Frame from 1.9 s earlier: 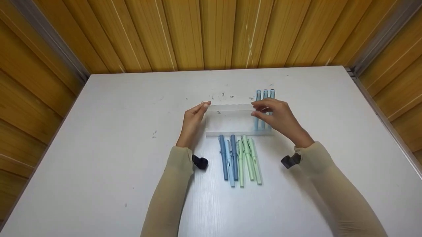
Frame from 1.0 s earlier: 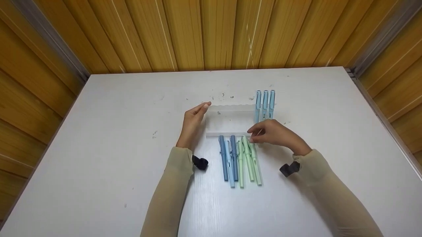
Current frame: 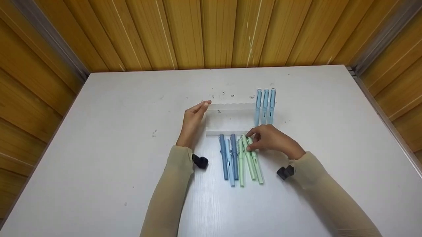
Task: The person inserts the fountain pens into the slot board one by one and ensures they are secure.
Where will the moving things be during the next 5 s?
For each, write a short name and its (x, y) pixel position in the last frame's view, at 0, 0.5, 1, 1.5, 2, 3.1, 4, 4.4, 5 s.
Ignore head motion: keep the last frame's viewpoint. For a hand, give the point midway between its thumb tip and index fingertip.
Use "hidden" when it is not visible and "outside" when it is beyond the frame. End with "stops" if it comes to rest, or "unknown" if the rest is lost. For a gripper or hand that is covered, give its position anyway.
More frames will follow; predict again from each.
light green fountain pen: (256, 160) (262, 160) (263, 160) (263, 159) (261, 155) (259, 145) (257, 132) (256, 126) (255, 116)
right hand: (250, 146) (252, 147) (253, 147) (253, 145) (253, 140) (253, 128) (254, 115) (255, 108) (259, 97)

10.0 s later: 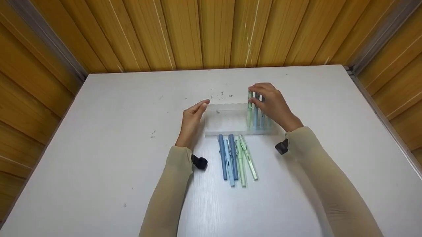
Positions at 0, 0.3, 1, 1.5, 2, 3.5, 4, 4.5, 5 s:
right hand: (252, 97) (252, 97) (253, 97) (254, 107) (249, 128) (244, 143) stops

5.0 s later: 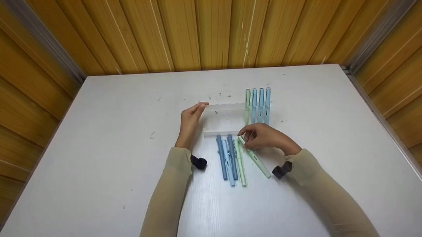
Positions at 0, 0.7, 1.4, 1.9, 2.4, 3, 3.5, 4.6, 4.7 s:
light green fountain pen: (255, 157) (252, 151) (250, 142) (248, 132) (247, 120) (246, 109) (244, 108) (241, 111) (242, 111)
right hand: (245, 145) (244, 138) (245, 126) (246, 116) (248, 104) (251, 96) (249, 97) (245, 101) (245, 101)

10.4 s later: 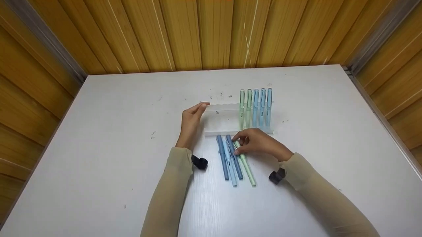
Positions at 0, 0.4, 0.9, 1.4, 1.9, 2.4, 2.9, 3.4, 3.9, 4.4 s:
light green fountain pen: (245, 163) (247, 163) (248, 162) (247, 156) (244, 150) (241, 137) (239, 126) (239, 115) (239, 111) (238, 111)
right hand: (236, 150) (239, 150) (240, 148) (240, 142) (239, 134) (239, 121) (241, 109) (242, 101) stops

